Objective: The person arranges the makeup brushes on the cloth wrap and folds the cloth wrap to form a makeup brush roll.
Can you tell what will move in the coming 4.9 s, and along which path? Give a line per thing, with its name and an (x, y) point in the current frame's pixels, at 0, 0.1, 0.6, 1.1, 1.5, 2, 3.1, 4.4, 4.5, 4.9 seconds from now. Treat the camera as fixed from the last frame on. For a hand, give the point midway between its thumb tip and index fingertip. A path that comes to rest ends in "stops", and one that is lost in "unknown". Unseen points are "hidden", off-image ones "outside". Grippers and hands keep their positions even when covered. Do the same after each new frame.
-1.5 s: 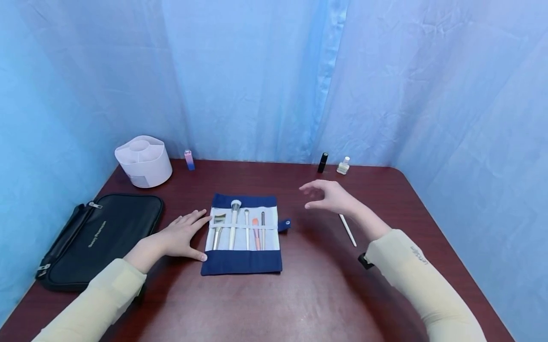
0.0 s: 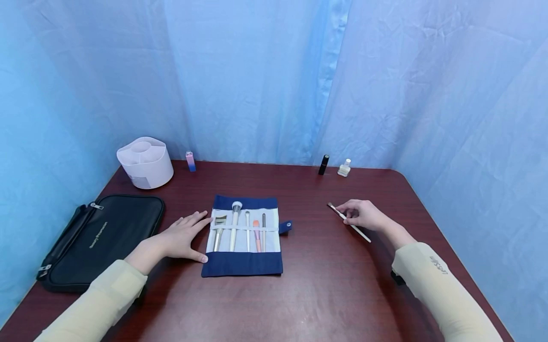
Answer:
slim white-handled makeup brush: (349, 222) (349, 222) (343, 213) (319, 200) (294, 193) (274, 195) (273, 220) (280, 214) stops
right hand: (344, 214) (344, 214) (336, 205) (313, 188) (292, 177) (278, 177) (277, 201) (274, 219) (273, 226) (271, 246)

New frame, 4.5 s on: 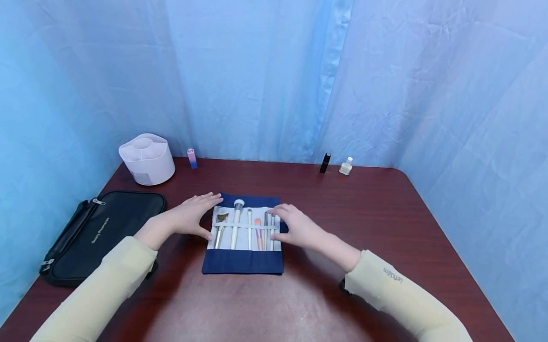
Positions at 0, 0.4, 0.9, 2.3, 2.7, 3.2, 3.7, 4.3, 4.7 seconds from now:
navy cloth brush wrap: (245, 233) (246, 233) (250, 235) (270, 236) stops
left hand: (224, 217) (226, 215) (226, 220) (235, 221) (239, 215) (242, 228) (243, 238) (243, 242) (244, 249)
right hand: (274, 224) (272, 244) (282, 241) (300, 224) (295, 235) (296, 234) (296, 227) (294, 222) (301, 238)

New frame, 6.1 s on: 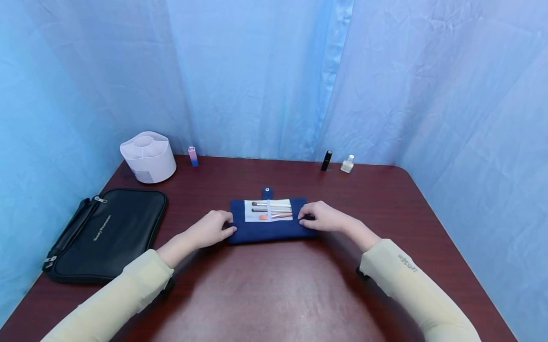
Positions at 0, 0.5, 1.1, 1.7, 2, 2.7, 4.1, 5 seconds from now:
left hand: (238, 228) (253, 234) (250, 237) (245, 221) (246, 212) (247, 211) (256, 224) (254, 221)
right hand: (303, 221) (302, 224) (306, 237) (303, 217) (303, 211) (299, 209) (276, 204) (275, 214)

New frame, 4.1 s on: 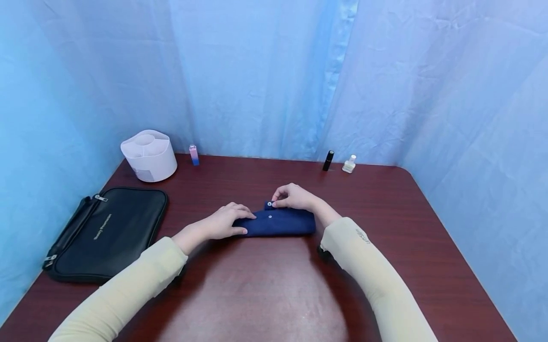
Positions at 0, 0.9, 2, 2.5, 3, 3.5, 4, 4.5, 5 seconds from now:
right hand: (277, 204) (276, 215) (275, 223) (274, 221) (274, 219) (275, 220) (276, 217) (276, 219) (276, 225)

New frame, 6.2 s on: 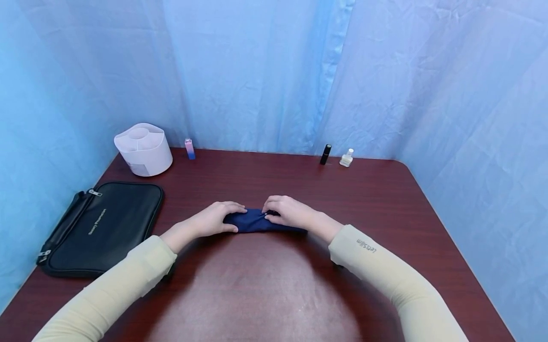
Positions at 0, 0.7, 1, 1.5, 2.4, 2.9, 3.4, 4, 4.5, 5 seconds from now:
left hand: (248, 219) (248, 221) (255, 224) (257, 227) (253, 225) (252, 219) (254, 221) (254, 221) (254, 222) (249, 223)
right hand: (269, 215) (271, 213) (273, 210) (272, 214) (270, 220) (269, 221) (269, 214) (270, 222) (271, 227) (269, 226)

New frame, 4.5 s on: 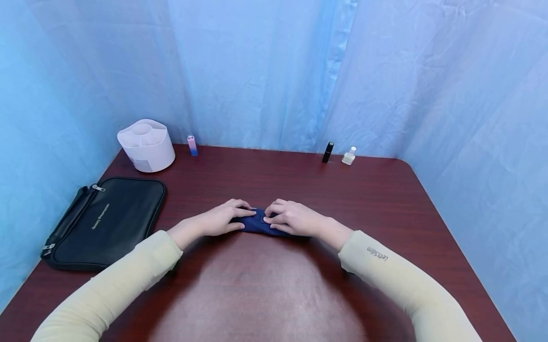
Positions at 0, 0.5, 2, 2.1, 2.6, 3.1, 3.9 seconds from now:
right hand: (273, 225) (272, 224) (278, 220) (278, 217) (273, 208) (271, 208) unknown

